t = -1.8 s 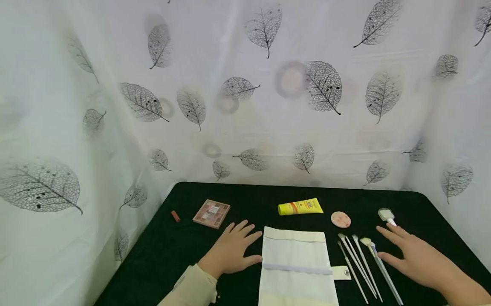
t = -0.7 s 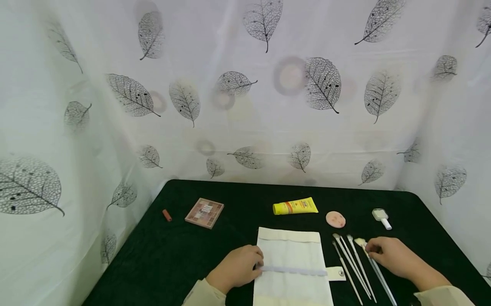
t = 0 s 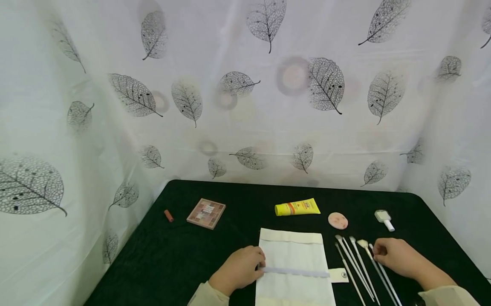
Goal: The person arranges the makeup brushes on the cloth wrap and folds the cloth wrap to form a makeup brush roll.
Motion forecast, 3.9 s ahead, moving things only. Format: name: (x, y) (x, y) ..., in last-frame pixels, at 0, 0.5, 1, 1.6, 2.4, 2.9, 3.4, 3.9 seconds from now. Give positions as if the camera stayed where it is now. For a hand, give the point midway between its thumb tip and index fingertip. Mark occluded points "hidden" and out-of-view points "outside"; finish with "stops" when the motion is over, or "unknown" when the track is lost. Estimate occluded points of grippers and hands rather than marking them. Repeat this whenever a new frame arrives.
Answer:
lavender makeup brush: (386, 275) (389, 276) (383, 251) (313, 223) (269, 235) (265, 243) (264, 248) (265, 262)
right hand: (374, 257) (375, 259) (374, 229) (313, 209) (270, 215) (263, 228) (262, 238) (262, 250)

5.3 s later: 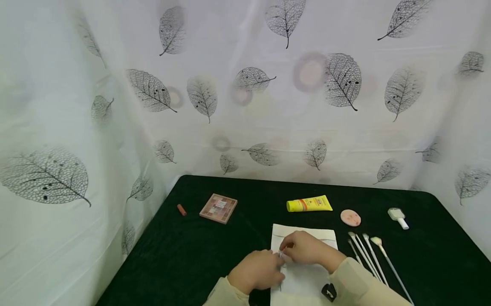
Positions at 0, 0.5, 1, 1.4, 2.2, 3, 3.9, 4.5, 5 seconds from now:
fan brush with gray handle: (393, 269) (393, 269) (393, 269) (395, 270) (394, 269) (367, 233) (312, 224) (299, 233) (296, 240)
left hand: (284, 276) (287, 278) (295, 278) (297, 274) stops
right hand: (283, 253) (328, 238) (364, 233) (378, 241) (380, 251) (364, 216) (316, 207) (299, 217) (294, 223)

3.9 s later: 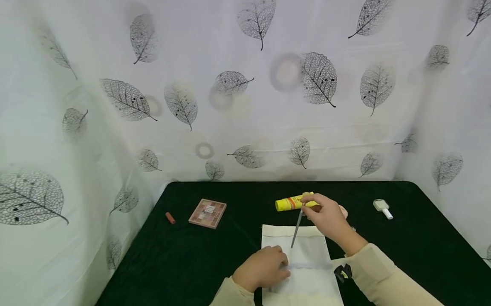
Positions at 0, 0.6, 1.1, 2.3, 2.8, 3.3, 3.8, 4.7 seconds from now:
fan brush with gray handle: (298, 222) (287, 232) (285, 239) (286, 267) (287, 275) (287, 278) hidden hidden
left hand: (289, 273) (289, 273) (290, 273) (293, 274) (292, 275) (292, 276) (293, 280) (300, 275)
right hand: (302, 205) (286, 215) (283, 222) (279, 245) (280, 252) (283, 255) (293, 246) (356, 229)

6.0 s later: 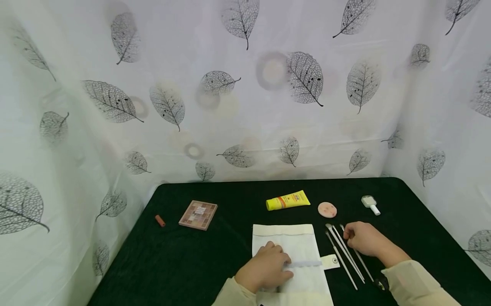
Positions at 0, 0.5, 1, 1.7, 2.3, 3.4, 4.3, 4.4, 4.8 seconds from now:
white brush with gray bristles: (357, 253) (352, 228) (328, 216) (294, 225) (286, 233) (288, 242) (290, 269) stops
right hand: (348, 241) (344, 215) (326, 200) (292, 207) (283, 216) (282, 228) (284, 252) stops

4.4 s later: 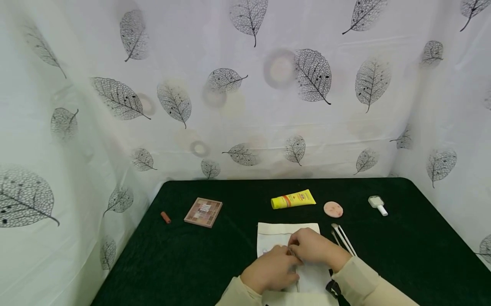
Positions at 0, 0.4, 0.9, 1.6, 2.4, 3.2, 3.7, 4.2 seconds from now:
white brush with gray bristles: (295, 269) (296, 268) (294, 244) stops
slim white makeup brush: (350, 246) (350, 246) (359, 251) (368, 256) (364, 253) (356, 241) (332, 221) (311, 223)
right hand: (290, 252) (292, 252) (315, 239) (344, 237) (345, 240) (345, 229) (322, 207) (301, 213)

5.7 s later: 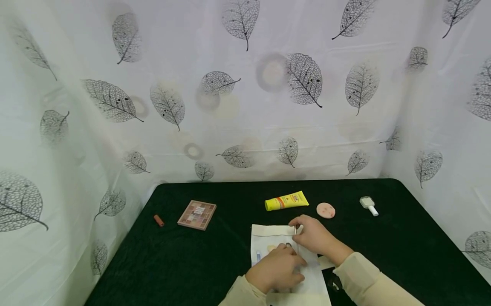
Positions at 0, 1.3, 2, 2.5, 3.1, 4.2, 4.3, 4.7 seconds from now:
slim white makeup brush: (298, 242) (298, 265) (301, 271) hidden hidden hidden hidden hidden
white brush with rounded bristles: (338, 245) (338, 245) (338, 245) (338, 245) (364, 259) (354, 255) (354, 255) (356, 250)
right hand: (291, 233) (293, 248) (297, 253) (315, 241) (327, 241) (333, 243) (333, 244) (333, 237)

